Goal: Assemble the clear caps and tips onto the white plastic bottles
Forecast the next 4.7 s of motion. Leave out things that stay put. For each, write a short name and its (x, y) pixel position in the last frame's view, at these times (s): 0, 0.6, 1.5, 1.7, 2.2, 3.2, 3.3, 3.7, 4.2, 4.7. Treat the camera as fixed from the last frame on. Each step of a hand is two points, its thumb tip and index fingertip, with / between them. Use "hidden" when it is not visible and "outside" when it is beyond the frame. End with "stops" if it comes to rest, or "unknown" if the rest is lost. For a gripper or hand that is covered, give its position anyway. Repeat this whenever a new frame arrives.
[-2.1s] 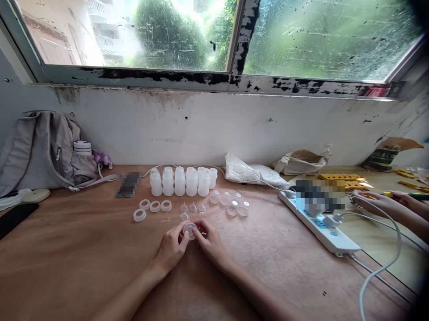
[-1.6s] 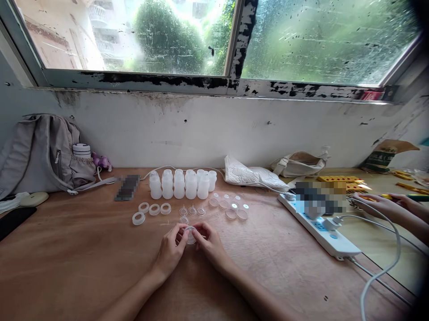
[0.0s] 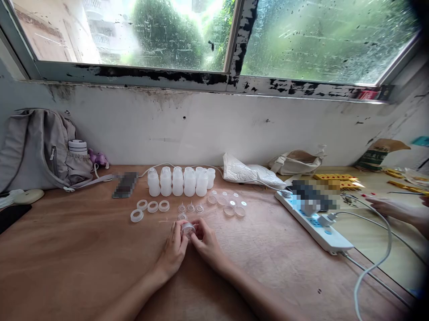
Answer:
translucent collar ring with clear tip: (188, 229) (189, 232) (187, 233) (182, 233) (186, 232) (181, 225) (183, 223) (182, 222) (177, 216) (178, 217)
white plastic bottle: (210, 178) (210, 178) (210, 178) (210, 178) (210, 178) (223, 177) (226, 183) (206, 218) (197, 221) (197, 221)
left hand: (186, 233)/(189, 225) (187, 230)/(187, 228) (183, 233)/(185, 232) (178, 231)/(183, 229) (187, 235)/(192, 224) (182, 228)/(185, 221) (182, 226)/(184, 219) (181, 222)/(181, 217) (173, 215)/(176, 216) (173, 216)/(176, 216)
right hand: (192, 233)/(190, 229) (192, 228)/(192, 232) (190, 236)/(191, 225) (193, 229)/(193, 212) (193, 227)/(192, 229) (225, 175)/(229, 170) (228, 181)/(236, 172) (206, 218)/(211, 203) (199, 234)/(198, 214) (202, 229)/(201, 213)

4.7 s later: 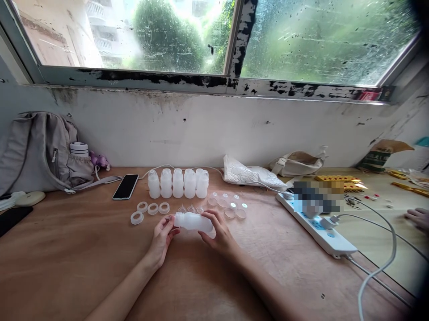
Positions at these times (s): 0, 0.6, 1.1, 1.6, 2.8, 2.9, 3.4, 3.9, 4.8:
translucent collar ring with clear tip: (178, 219) (176, 218) (178, 220) (183, 224) (181, 223) (183, 224) (181, 223) (182, 224) (180, 234)
white plastic bottle: (197, 223) (194, 218) (196, 222) (201, 227) (199, 223) (201, 226) (199, 225) (199, 227) (199, 236)
left hand: (174, 218)/(176, 217) (171, 217)/(173, 213) (175, 221)/(176, 213) (180, 223)/(182, 218) (179, 221)/(181, 221) (181, 224)/(182, 222) (178, 221)/(179, 220) (178, 221)/(179, 221) (185, 236)/(183, 226)
right hand: (203, 231)/(201, 215) (205, 227)/(205, 208) (208, 221)/(202, 218) (216, 210)/(210, 233) (209, 222)/(205, 214) (211, 213)/(204, 224) (211, 214)/(204, 222) (208, 217)/(207, 225) (205, 224)/(204, 239)

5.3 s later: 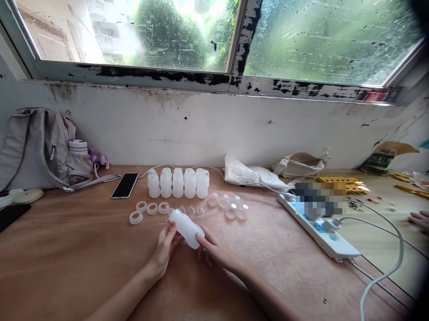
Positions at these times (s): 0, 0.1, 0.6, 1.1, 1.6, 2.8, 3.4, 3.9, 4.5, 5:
translucent collar ring with clear tip: (174, 217) (174, 215) (174, 213) (181, 217) (189, 225) (195, 232) (195, 247) (198, 251) (208, 234) (205, 208)
white plastic bottle: (188, 231) (186, 234) (180, 234) (178, 241) (178, 242) (175, 236) (178, 245) (180, 248) (192, 240) (192, 224)
clear dome cap: (213, 200) (213, 200) (213, 200) (215, 202) (204, 211) (202, 232) (204, 249) (205, 252) (215, 232) (209, 205)
left hand: (177, 220)/(183, 217) (173, 220)/(183, 219) (171, 219)/(182, 220) (172, 220)/(182, 226) (180, 223)/(184, 230) (168, 216)/(177, 219) (169, 230)/(174, 235) (172, 233)/(178, 238) (192, 245)/(193, 231) (187, 240)/(182, 217)
right hand: (197, 231)/(189, 230) (202, 228)/(193, 231) (218, 201)/(216, 191) (212, 204)/(213, 199) (211, 209)/(211, 203) (201, 219)/(205, 231) (203, 218)/(193, 235) (196, 226)/(187, 236) (216, 207)/(209, 215) (212, 206)/(208, 200)

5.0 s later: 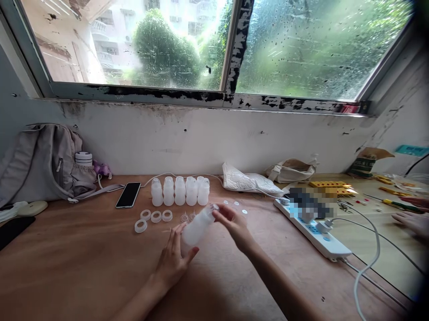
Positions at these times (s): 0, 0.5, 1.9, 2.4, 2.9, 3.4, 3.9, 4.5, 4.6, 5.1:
translucent collar ring with clear tip: (208, 214) (219, 177) (213, 177) stops
white plastic bottle: (196, 229) (217, 185) (213, 185) stops
clear dome cap: (212, 210) (219, 174) (214, 174) stops
translucent collar ring: (141, 226) (141, 226) (139, 224) (179, 228) (194, 230) (196, 234) (197, 236) (195, 238) stops
clear silicone tip: (186, 226) (186, 226) (186, 226) (186, 226) (195, 232) (195, 234) (196, 236) stops
left hand: (193, 246)/(187, 224) (187, 241)/(189, 227) (148, 220)/(149, 212) (180, 231)/(180, 221) (196, 236)/(194, 223) (195, 242)/(195, 224) (195, 240)/(197, 232) (194, 241)/(196, 237) stops
right hand: (215, 211)/(211, 206) (218, 174)/(221, 170) (204, 204)/(202, 204) (194, 226)/(194, 221) (203, 234)/(197, 226) (203, 234)/(200, 226) (200, 237)/(198, 233) (198, 242)/(196, 234) (197, 242)/(196, 235) (197, 238)/(195, 236)

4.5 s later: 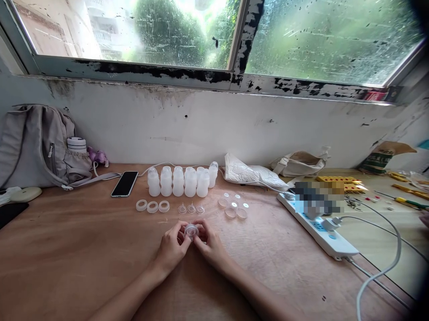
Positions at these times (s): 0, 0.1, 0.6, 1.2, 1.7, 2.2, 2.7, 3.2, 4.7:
left hand: (190, 235)/(192, 230) (190, 235)/(191, 231) (189, 234)/(190, 229) (189, 229)/(188, 235) (190, 231)/(187, 236) (191, 232)/(190, 233) (190, 233)/(190, 234) (188, 237)/(189, 233) (195, 237)/(189, 219)

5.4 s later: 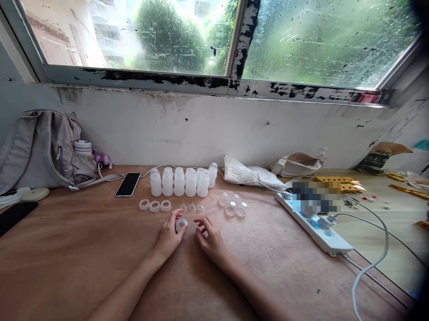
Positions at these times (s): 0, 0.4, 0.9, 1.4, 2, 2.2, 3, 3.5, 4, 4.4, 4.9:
translucent collar ring: (181, 226) (182, 223) (180, 221) (177, 216) (176, 212) (173, 212) (178, 213) (180, 216) (177, 219) (181, 215) (183, 210)
clear silicone tip: (181, 225) (181, 222) (179, 220) (176, 216) (174, 211) (171, 211) (174, 211) (177, 213) (174, 216) (177, 212) (179, 204)
white plastic bottle: (201, 175) (201, 175) (201, 175) (201, 173) (193, 159) (199, 207) (193, 220) (196, 231) (190, 230) (193, 226) (194, 228)
left hand: (185, 225)/(183, 211) (183, 222)/(183, 218) (180, 220)/(182, 217) (179, 217)/(179, 212) (174, 212)/(176, 209) (170, 208)/(173, 209) (173, 210)/(177, 211) (176, 212)/(180, 207) (174, 213)/(177, 204) (177, 213)/(174, 206) (178, 214)/(178, 204)
right hand: (199, 229)/(193, 222) (213, 214)/(210, 209) (210, 163)/(208, 158) (195, 167)/(197, 165) (200, 158)/(204, 146) (198, 202)/(201, 190) (194, 228)/(194, 213) (195, 225)/(189, 231) (188, 238)/(189, 227) (189, 231)/(192, 228) (192, 225)/(189, 229)

